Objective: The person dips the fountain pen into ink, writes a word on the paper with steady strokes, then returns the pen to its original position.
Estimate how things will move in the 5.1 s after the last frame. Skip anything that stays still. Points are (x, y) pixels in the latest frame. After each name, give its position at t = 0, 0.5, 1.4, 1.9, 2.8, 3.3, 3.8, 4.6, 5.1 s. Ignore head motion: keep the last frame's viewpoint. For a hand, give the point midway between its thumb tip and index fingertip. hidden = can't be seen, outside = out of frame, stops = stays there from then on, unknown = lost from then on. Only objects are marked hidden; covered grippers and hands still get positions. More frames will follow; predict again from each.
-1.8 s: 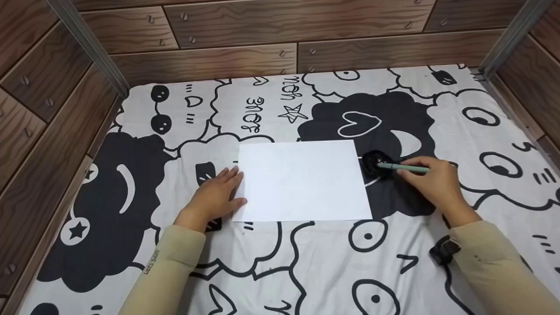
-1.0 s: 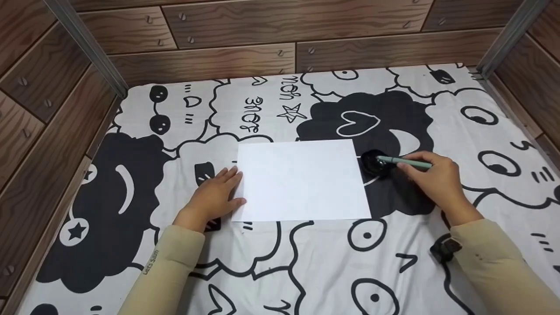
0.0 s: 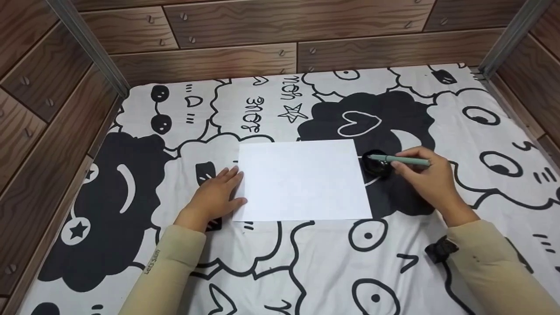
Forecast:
green fountain pen: (398, 159) (391, 160) (359, 161) (341, 160) (312, 159) (303, 160) (300, 161) (302, 163) (310, 162)
right hand: (401, 165) (391, 166) (360, 165) (342, 163) (314, 164) (307, 165) (303, 166) (305, 167) (314, 166)

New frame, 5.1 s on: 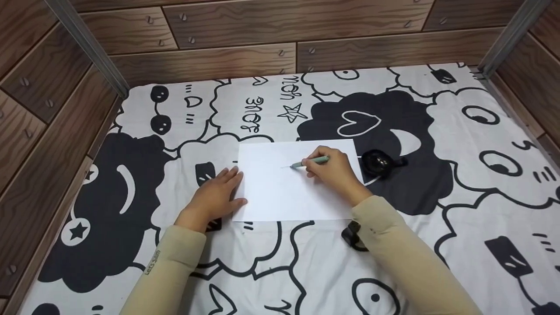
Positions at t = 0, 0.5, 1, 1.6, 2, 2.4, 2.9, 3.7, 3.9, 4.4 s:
green fountain pen: (310, 162) (322, 161) (333, 160) (339, 161) (336, 159) (324, 155) (320, 155) (318, 164) (315, 168) (310, 175)
right hand: (313, 166) (325, 165) (335, 165) (340, 165) (336, 163) (326, 158) (323, 160) (321, 168) (318, 172) (313, 180)

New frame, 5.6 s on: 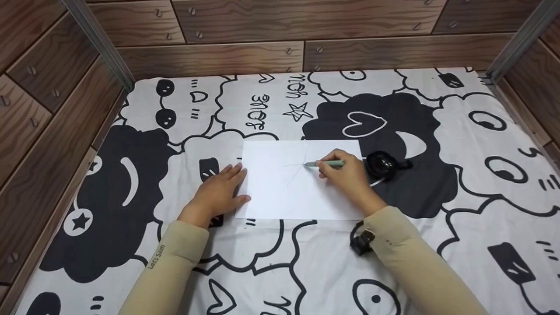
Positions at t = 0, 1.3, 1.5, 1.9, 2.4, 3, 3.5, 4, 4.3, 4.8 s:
green fountain pen: (324, 164) (335, 174) (338, 177) (342, 182) (346, 183) (344, 176) (356, 164) (374, 159) (384, 158) (400, 156)
right hand: (326, 168) (337, 178) (340, 181) (345, 185) (347, 186) (346, 180) (359, 168) (377, 163) (387, 161) (399, 158)

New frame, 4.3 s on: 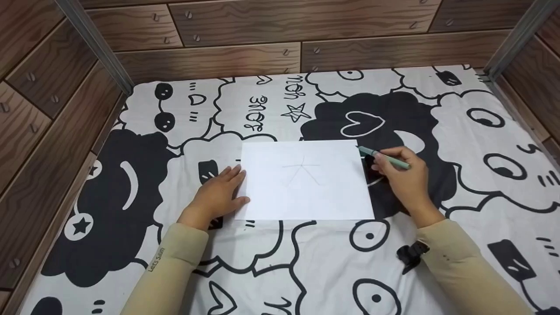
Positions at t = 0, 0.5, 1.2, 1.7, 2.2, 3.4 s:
green fountain pen: (382, 157) (398, 155) (415, 152) (416, 151) (410, 150) (406, 172)
right hand: (385, 160) (397, 157) (414, 155) (415, 156) (413, 161) (405, 180)

